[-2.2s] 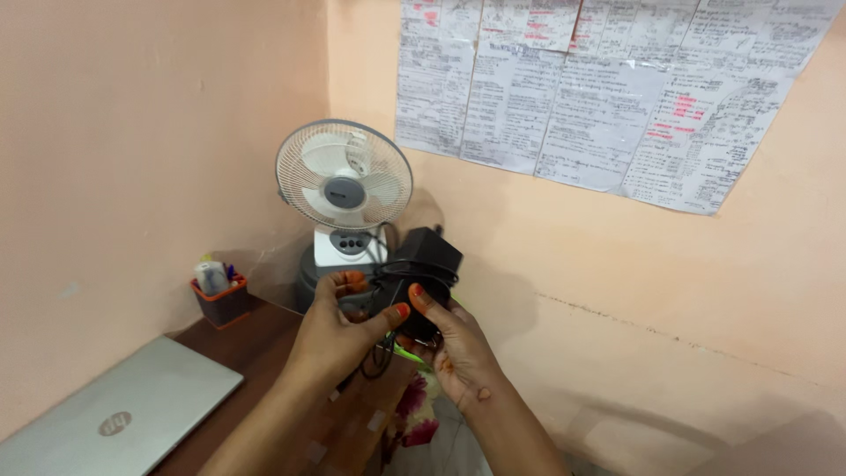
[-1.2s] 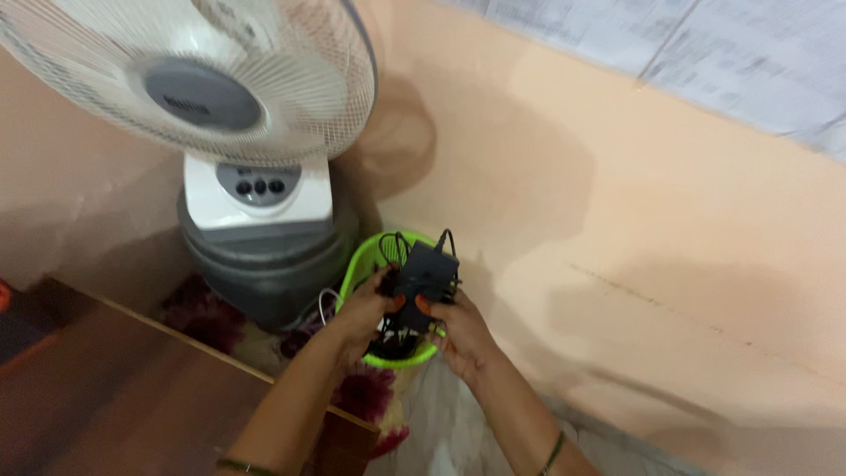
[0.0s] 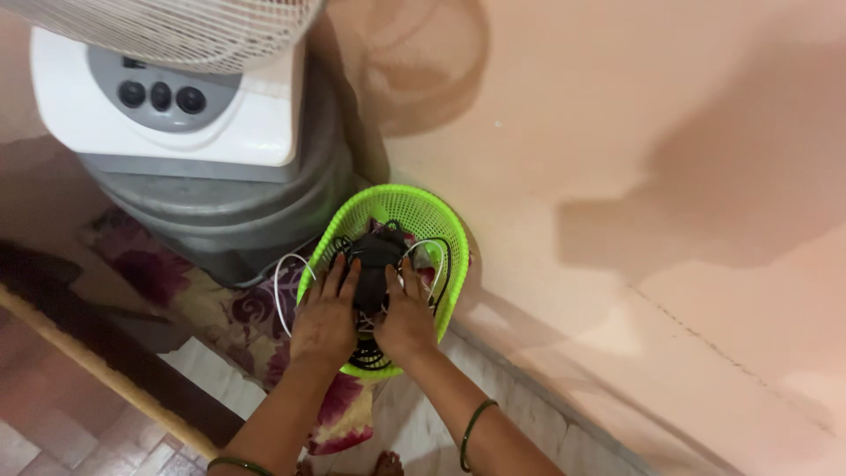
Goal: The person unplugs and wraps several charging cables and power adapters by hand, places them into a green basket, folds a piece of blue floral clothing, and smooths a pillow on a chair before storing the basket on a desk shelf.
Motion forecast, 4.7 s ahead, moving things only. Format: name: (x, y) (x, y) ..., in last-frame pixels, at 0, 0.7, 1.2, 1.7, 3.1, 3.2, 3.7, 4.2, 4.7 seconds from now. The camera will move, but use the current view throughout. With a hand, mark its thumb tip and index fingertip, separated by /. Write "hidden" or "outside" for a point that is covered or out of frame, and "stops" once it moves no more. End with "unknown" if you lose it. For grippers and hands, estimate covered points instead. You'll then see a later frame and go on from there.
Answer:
short white cable: hidden outside outside outside (353, 308) (363, 303) (383, 288) (385, 294) (368, 298)
left hand: (343, 320)/(352, 262) (137, 416)/(110, 331) outside outside (334, 345)/(328, 299) (354, 335)/(332, 299) (378, 337)/(354, 286) (373, 353)/(370, 290) (317, 391)/(308, 316)
right hand: (381, 318)/(392, 266) (152, 410)/(128, 337) outside outside (363, 342)/(362, 313) (373, 329)/(374, 305) (387, 304)/(395, 283) (394, 329)/(411, 284) (355, 348)/(360, 299)

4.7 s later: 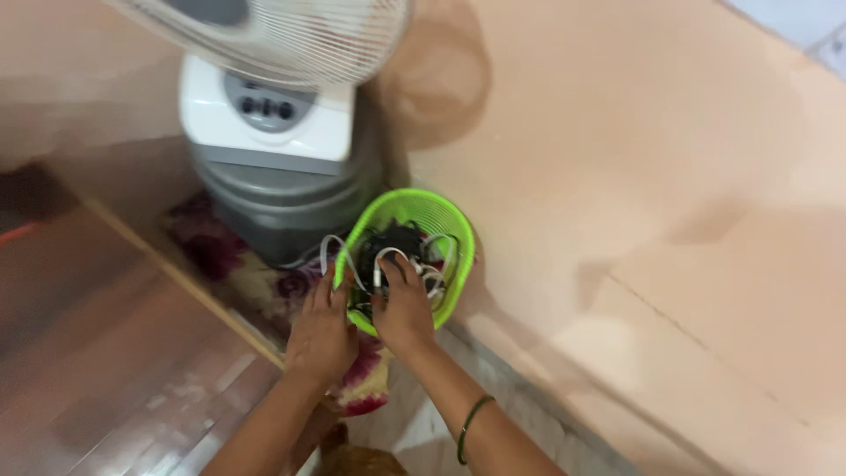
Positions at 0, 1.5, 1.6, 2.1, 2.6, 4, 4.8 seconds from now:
short white cable: (389, 263) (397, 240) stops
left hand: (348, 331)/(344, 270) outside outside outside outside outside unknown
right hand: (379, 299)/(384, 260) outside outside outside/(9, 271) outside/(20, 253) outside unknown

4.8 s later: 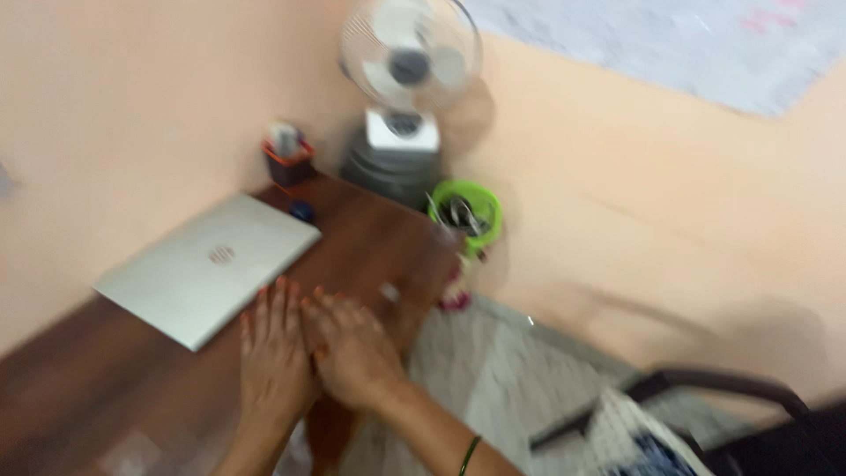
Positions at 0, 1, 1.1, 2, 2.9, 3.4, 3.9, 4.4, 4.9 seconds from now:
left hand: (320, 348)/(289, 290) outside outside outside outside (752, 457)/outside outside unknown
right hand: (322, 355)/(313, 305) outside outside outside outside outside outside unknown

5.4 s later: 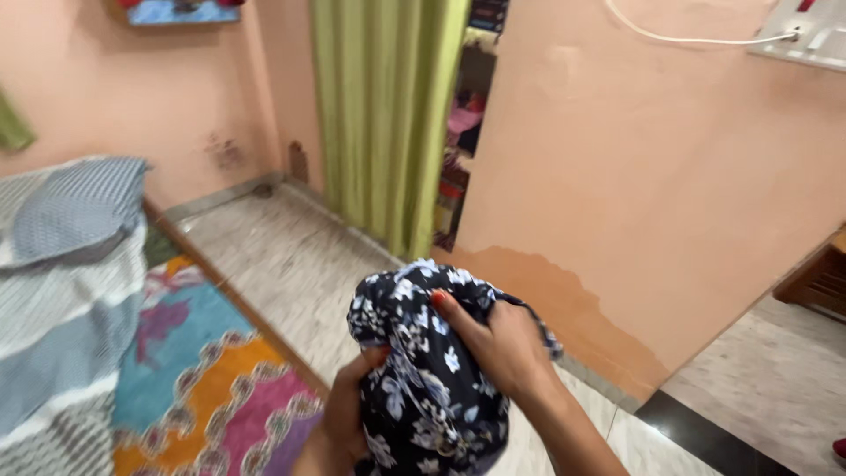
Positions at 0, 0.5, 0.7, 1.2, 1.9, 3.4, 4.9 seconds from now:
blue floral garment: (430, 368) (500, 219) (515, 195) (537, 196) (532, 140) (539, 137) hidden
left hand: (386, 346)/(423, 352) (480, 194)/(496, 202) (505, 168)/(507, 182) (524, 171)/(503, 189) (506, 127)/(504, 149) (536, 149)/(522, 130) (422, 209)/(398, 179)
right hand: (438, 296)/(462, 323) (532, 201)/(504, 219) (538, 191)/(518, 201) (558, 176)/(547, 180) (552, 126)/(542, 128) (538, 140)/(557, 123) (426, 201)/(400, 167)

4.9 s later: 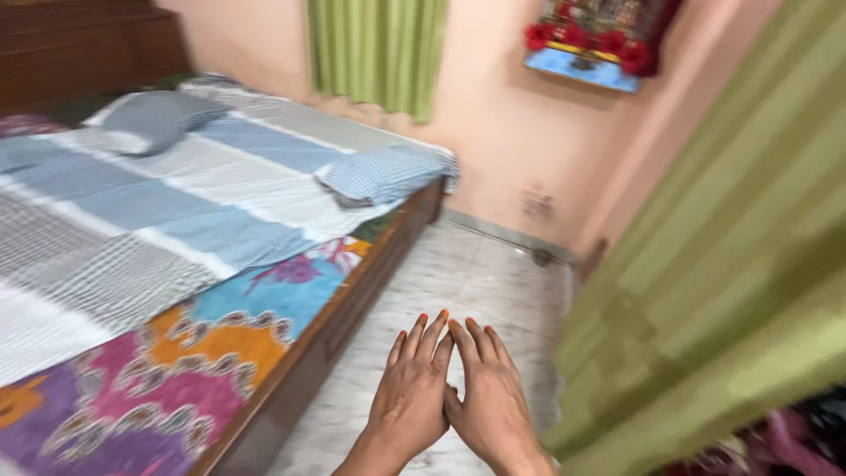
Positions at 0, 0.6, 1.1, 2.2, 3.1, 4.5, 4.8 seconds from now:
left hand: (441, 392)/(447, 332) (44, 448)/(14, 365) outside outside outside outside outside
right hand: (448, 389)/(455, 320) (41, 439)/(11, 345) outside outside outside outside outside

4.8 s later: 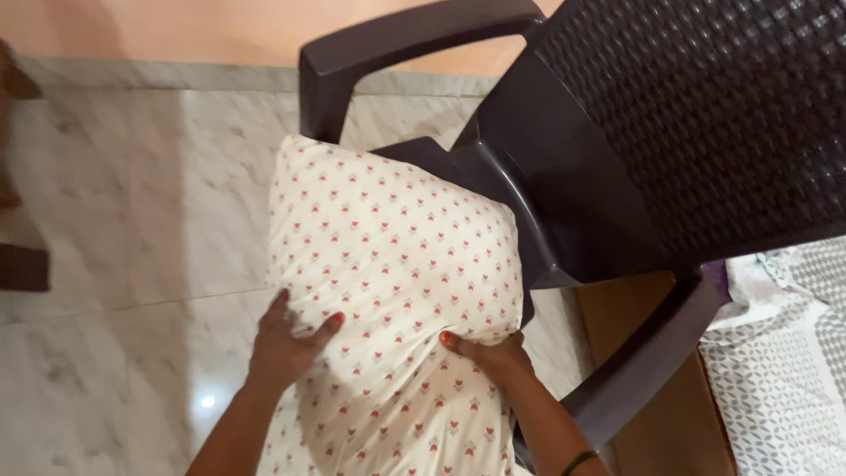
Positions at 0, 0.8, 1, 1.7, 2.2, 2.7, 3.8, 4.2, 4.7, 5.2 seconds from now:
white pillow with red pattern: (394, 317) (393, 313) (389, 321) (426, 263) (411, 271) (394, 265) (432, 232) (422, 221) (426, 225) (434, 239)
left hand: (341, 323)/(279, 293) (303, 308)/(281, 323) (322, 316)/(305, 312) (331, 302)/(296, 275) (353, 336)/(321, 321) (354, 327)/(323, 313) (396, 259)/(377, 203) (391, 266)/(373, 225) (398, 259)/(379, 213) (401, 245)/(386, 203)
right hand: (445, 337)/(510, 332) (490, 319)/(490, 349) (492, 318)/(467, 336) (558, 252)/(559, 255) (521, 311)/(560, 302) (522, 320)/(523, 316) (466, 235)/(517, 210) (461, 239)/(512, 214) (461, 230)/(510, 210) (470, 216)/(504, 201)

